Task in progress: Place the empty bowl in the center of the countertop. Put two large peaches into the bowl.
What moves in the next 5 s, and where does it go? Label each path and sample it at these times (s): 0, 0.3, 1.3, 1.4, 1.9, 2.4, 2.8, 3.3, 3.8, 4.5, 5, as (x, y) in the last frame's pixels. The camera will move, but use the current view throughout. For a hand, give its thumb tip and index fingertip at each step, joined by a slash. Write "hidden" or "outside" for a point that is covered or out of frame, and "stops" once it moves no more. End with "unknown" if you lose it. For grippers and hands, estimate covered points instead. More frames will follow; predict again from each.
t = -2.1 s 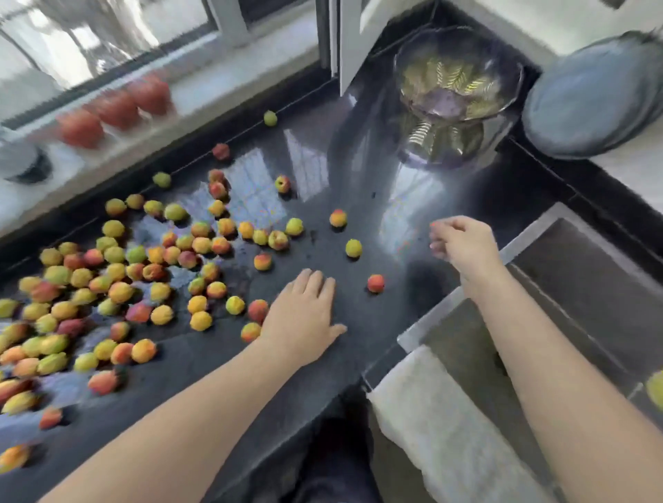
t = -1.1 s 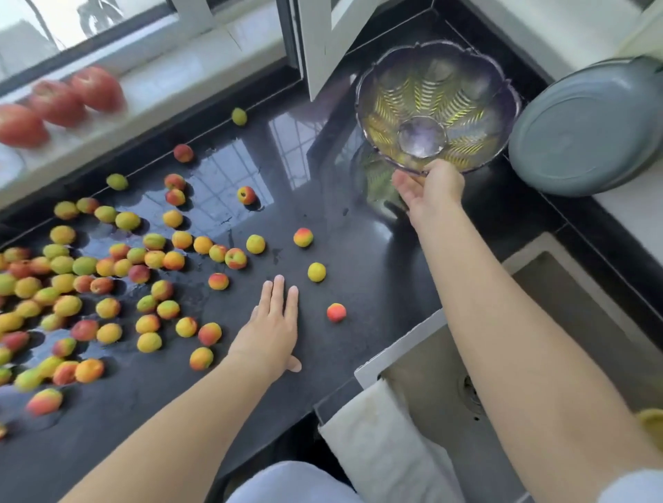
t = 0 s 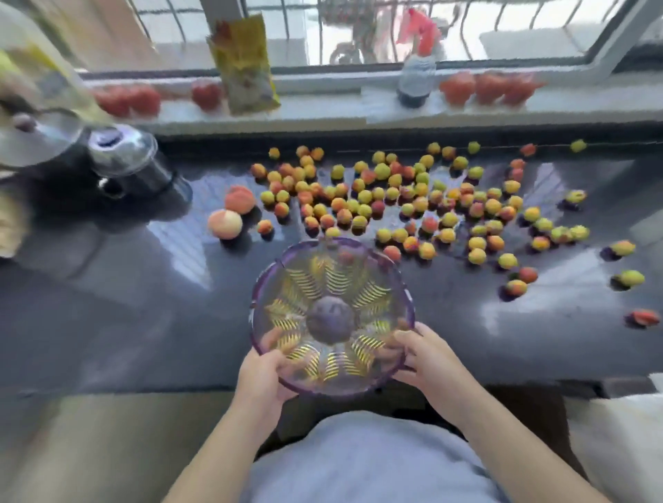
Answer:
purple translucent bowl: (331, 316) (296, 336) (172, 313) (174, 313) (173, 313) (179, 314) (170, 313) (164, 312) stops
large pale pink peach: (225, 223) (225, 223) (225, 223) (225, 223) (226, 224) (237, 207) (201, 298) (189, 304) (192, 301) (198, 299) (198, 299)
large reddish peach: (239, 199) (239, 199) (239, 199) (239, 199) (239, 199) (239, 199) (239, 199) (239, 199) (239, 199) (238, 201) (207, 203)
left hand: (285, 368)/(289, 331) (251, 386)/(258, 349) (86, 338)/(102, 324) (74, 325)/(95, 313) (68, 327)/(108, 316) (71, 323)/(110, 314) (85, 321)/(118, 316) (91, 320)/(120, 317) stops
right hand: (391, 338)/(386, 325) (374, 324)/(362, 310) (274, 238)/(266, 233) (262, 225)/(253, 217) (231, 231)/(210, 215) (211, 212)/(219, 194) (167, 326)/(164, 291) (156, 322)/(175, 293) (149, 307)/(169, 267) (234, 214)/(225, 185) (199, 220)/(191, 189)

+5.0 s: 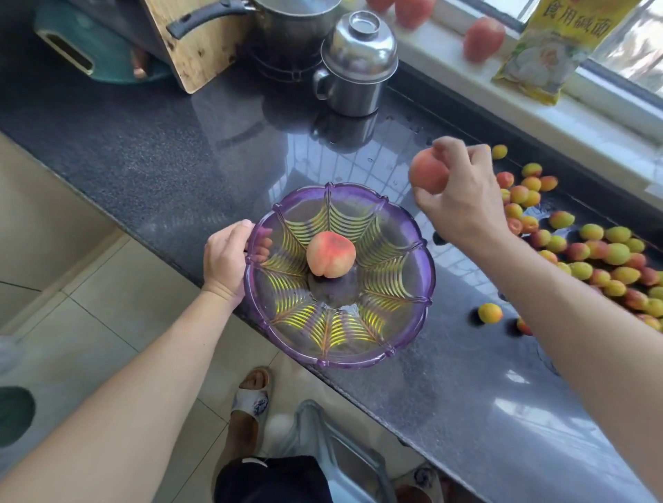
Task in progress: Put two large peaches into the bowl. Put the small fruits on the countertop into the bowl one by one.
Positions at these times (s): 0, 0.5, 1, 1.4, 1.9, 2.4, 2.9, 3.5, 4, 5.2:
large reddish peach: (430, 171) (353, 294) (349, 292) (357, 296) (364, 294) stops
small red-yellow fruit: (473, 160) (473, 160) (473, 160) (473, 160) (473, 160) (469, 159) (464, 159) (399, 239) (374, 264) (371, 266)
left hand: (247, 223)/(271, 231) (252, 225)/(273, 237) (251, 225)/(274, 239) (252, 226)/(276, 242) (250, 228)/(281, 243) (242, 222)/(276, 241) stops
right hand: (419, 189)/(437, 149) (345, 312)/(357, 277) (333, 317)/(362, 288) (349, 311)/(378, 279) (469, 233)/(466, 225) (474, 173)/(477, 160) (469, 163)/(473, 156) (405, 251)/(382, 226) (378, 265)/(372, 261) (434, 241)/(439, 215)

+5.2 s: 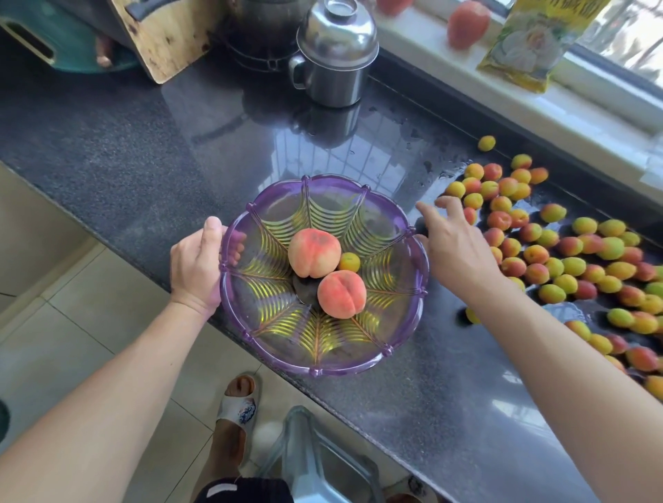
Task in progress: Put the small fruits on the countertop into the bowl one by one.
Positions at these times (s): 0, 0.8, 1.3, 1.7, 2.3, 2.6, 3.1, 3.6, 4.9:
purple translucent bowl: (323, 275) (324, 275) (323, 275) (323, 275) (324, 274) (324, 274) (325, 274) (323, 274) (339, 276)
small orange-yellow fruit: hidden (407, 211) (350, 239) (349, 241) stops
small red and olive fruit: (469, 216) (469, 216) (469, 216) (469, 216) (469, 216) (460, 216) (440, 205) (374, 264) (377, 259)
left hand: (207, 217)/(244, 239) (208, 216)/(247, 240) (210, 219)/(247, 241) (209, 219)/(247, 241) (214, 222)/(247, 240) (213, 223)/(247, 240) (215, 222)/(247, 240) (214, 222)/(248, 242) (252, 249)/(272, 236)
right hand: (418, 236)/(423, 208) (402, 226)/(403, 198) (359, 246)/(336, 219) (359, 249)/(333, 223) (473, 230)/(468, 208) (467, 230)/(466, 220) (433, 209)/(431, 190) (375, 280)/(372, 253) (516, 301)/(501, 289)

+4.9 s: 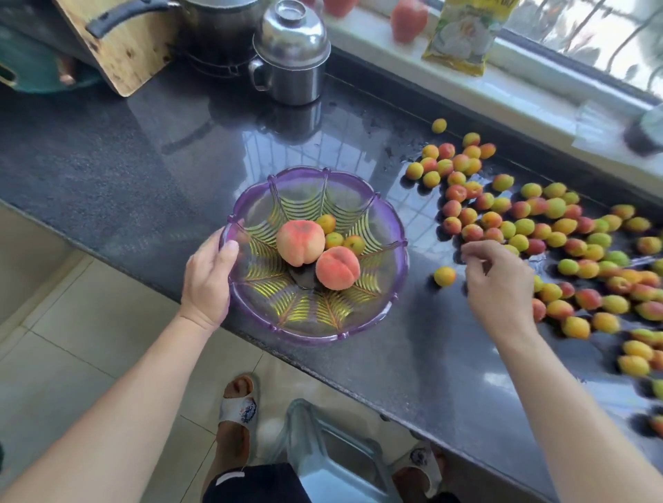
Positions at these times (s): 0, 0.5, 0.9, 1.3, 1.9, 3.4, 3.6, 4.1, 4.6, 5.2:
purple translucent bowl: (315, 255) (319, 254) (327, 244) (339, 278) stops
small yellow fruit: (444, 276) (444, 275) (446, 241) (365, 294) (349, 310) stops
small yellow-green fruit: (474, 249) (474, 249) (474, 249) (474, 249) (474, 249) (473, 250) (472, 247) (462, 243) (394, 278) (379, 289)
left hand: (232, 238)/(249, 226) (241, 207)/(264, 197) (255, 227)/(262, 195) (251, 228)/(262, 219) (257, 229)/(268, 220) (259, 231)/(276, 207) stops
right hand: (473, 259)/(460, 251) (435, 278)/(440, 256) (438, 246)/(441, 225) (357, 305)/(361, 281) (348, 317)/(352, 315) (476, 263)/(484, 258) (462, 257)/(478, 248) (449, 254)/(443, 237) (388, 303)/(373, 283) (378, 307)/(369, 284)

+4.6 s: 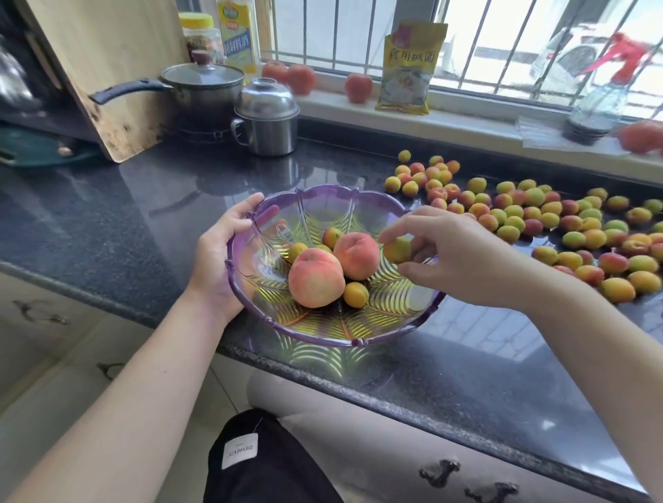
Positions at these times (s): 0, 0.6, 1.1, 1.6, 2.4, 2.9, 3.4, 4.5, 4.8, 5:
purple translucent bowl: (336, 265) (336, 266) (335, 266) (335, 265) (368, 258) (372, 259) (376, 259) (375, 259) (360, 251) (358, 250)
small yellow-green fruit: (398, 250) (384, 272) (379, 288) (376, 285) (415, 262) stops
small red-green fruit: (492, 259) (492, 259) (492, 259) (492, 259) (499, 260) (517, 230) (405, 296) (395, 282) stops
left hand: (248, 221)/(264, 202) (247, 219)/(264, 201) (247, 220)/(264, 202) (247, 222)/(263, 203) (281, 230)/(290, 206) (281, 230)/(290, 205) (285, 229)/(292, 203) (289, 244)/(292, 200) (272, 244)/(271, 204) (270, 247)/(270, 205)
right hand: (399, 264)/(375, 242) (388, 278)/(372, 252) (385, 274)/(377, 270) (386, 279)/(381, 274) (482, 261)/(494, 241) (501, 235)/(512, 220) (391, 302)/(397, 298) (397, 250)/(417, 260) (487, 204)/(484, 204) (465, 220)/(475, 206)

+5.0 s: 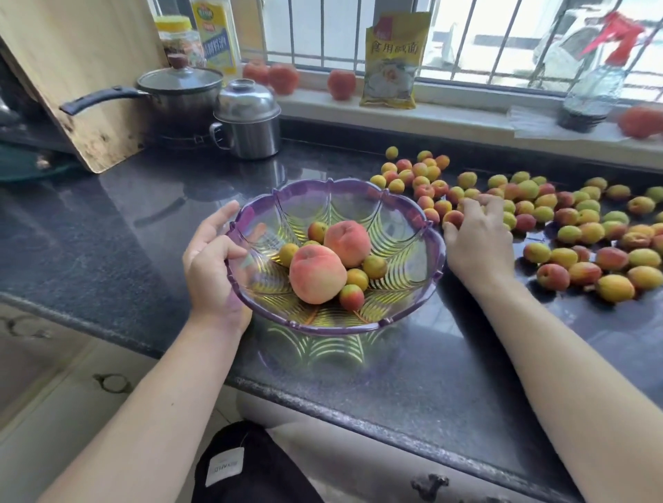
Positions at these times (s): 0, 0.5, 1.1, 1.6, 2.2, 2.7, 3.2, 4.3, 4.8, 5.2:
small blushed yellow fruit: (454, 219) (454, 221) (440, 190) (389, 239) (382, 249) (381, 275) stops
small red-orange fruit: (431, 217) (431, 217) (431, 217) (431, 217) (431, 217) (431, 217) (429, 217) (391, 247) (391, 256) (393, 258)
left hand: (240, 257)/(240, 212) (239, 253)/(241, 211) (241, 250)/(243, 209) (242, 251)/(244, 210) (242, 252)/(244, 211) (246, 226)/(260, 203) (250, 201)/(271, 189) (251, 201)/(272, 191) (252, 202)/(271, 194) (256, 200)/(276, 191)
right hand: (450, 219)/(461, 204) (454, 217)/(457, 216) (431, 198)/(427, 173) (394, 234)/(382, 232) (389, 244)/(376, 241) (472, 195)/(456, 192) (426, 211)/(441, 212) (388, 245)/(370, 226) (399, 254)/(382, 248) (453, 157)/(440, 154)

